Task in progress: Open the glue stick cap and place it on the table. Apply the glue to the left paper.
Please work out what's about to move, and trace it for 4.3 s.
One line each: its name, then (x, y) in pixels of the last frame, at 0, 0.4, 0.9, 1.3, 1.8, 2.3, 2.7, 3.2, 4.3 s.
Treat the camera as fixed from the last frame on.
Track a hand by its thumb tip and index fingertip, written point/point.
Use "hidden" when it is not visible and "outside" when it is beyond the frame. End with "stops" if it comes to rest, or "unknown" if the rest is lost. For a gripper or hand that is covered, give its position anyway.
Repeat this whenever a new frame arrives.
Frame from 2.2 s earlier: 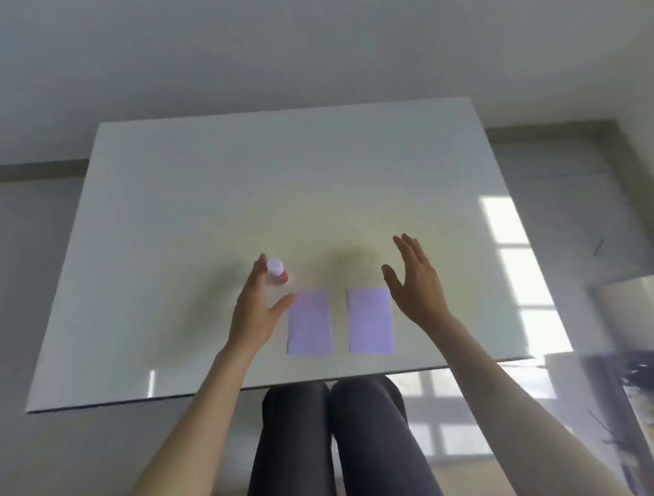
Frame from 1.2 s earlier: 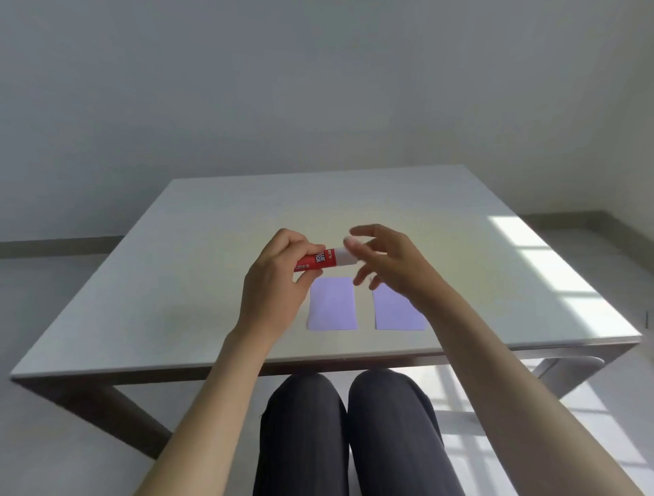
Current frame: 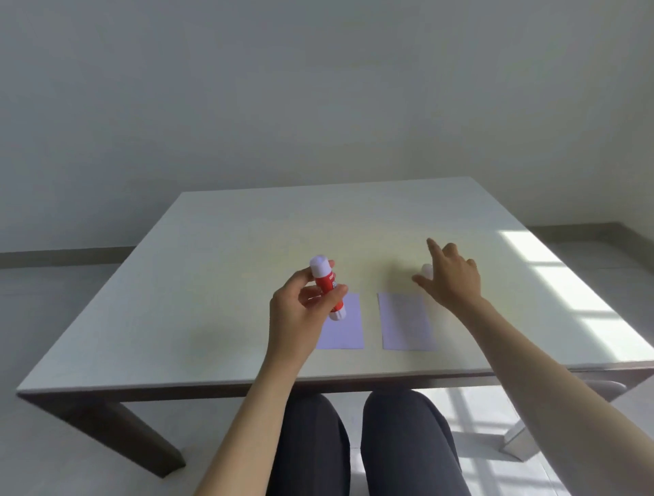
red glue stick: (328, 287) (337, 279) (345, 289) (348, 297) (345, 304) (382, 269) (337, 283) (346, 309) (362, 319)
left hand: (341, 286)/(337, 267) (354, 275)/(347, 270) (358, 284)/(355, 274) (357, 291)/(358, 281) (352, 302)/(353, 290) (313, 326)/(312, 289) (322, 331)/(318, 283) (325, 337)/(324, 293) (324, 339)/(322, 293)
right hand: (420, 275)/(433, 246) (363, 290)/(349, 299) (368, 288)/(360, 321) (371, 287)/(367, 328) (375, 289)/(369, 341) (391, 250)/(385, 260) (334, 280)/(335, 285) (341, 309)/(339, 309) (356, 321)/(354, 315)

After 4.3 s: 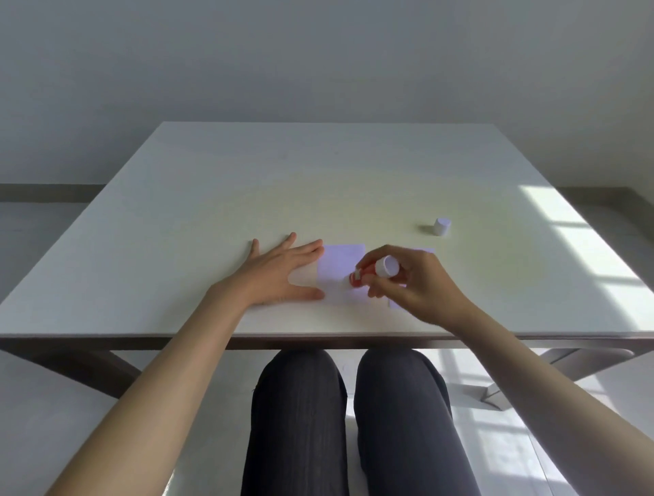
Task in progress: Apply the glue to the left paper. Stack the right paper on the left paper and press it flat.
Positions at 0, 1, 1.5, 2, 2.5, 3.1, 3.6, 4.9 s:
red glue stick: (369, 274) (419, 254) (355, 261) (308, 200) stops
purple paper sheet: (341, 274) (341, 274) (341, 274) (347, 271) (339, 294) (421, 238) (430, 268) (397, 275)
left hand: (324, 294)/(324, 243) (321, 288)/(321, 241) (352, 263)/(359, 236) (314, 191)/(309, 205) (315, 202)/(300, 187) (380, 251)/(378, 243) (392, 265)/(372, 250) (371, 272)/(372, 246)
right hand: (363, 277)/(362, 270) (436, 248)/(431, 248) (362, 264)/(350, 258) (317, 322)/(331, 294) (350, 321)/(350, 329) (436, 270)/(432, 273) (447, 281)/(449, 293) (417, 285)/(407, 262)

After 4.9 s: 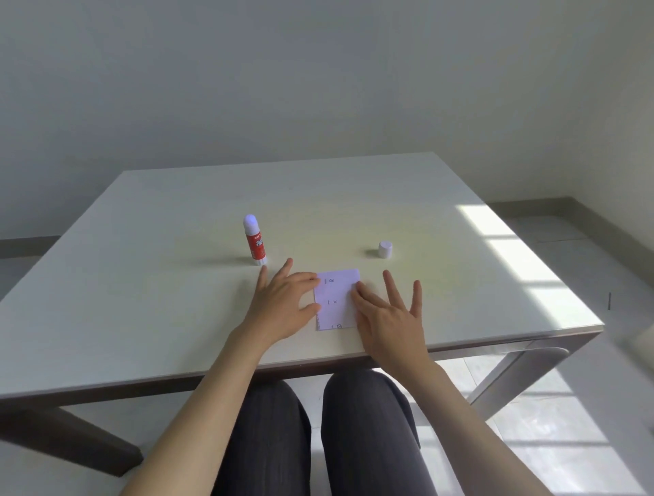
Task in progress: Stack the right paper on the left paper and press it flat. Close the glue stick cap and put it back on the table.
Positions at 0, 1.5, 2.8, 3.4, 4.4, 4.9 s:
red glue stick: (255, 240) (255, 240) (263, 239) (288, 231) (293, 240) (276, 237)
white glue stick cap: (384, 250) (384, 250) (384, 250) (384, 250) (384, 250) (355, 250)
purple paper sheet: (338, 300) (322, 299) stops
left hand: (320, 299)/(322, 274) (312, 323)/(306, 275) (269, 232)/(276, 255) (291, 221)/(293, 214) (304, 224)/(293, 233) (297, 240)/(276, 242)
right hand: (362, 307)/(353, 285) (313, 331)/(309, 290) (353, 270)/(352, 246) (301, 265)/(314, 264) (303, 269)/(316, 269) (385, 262)/(377, 240)

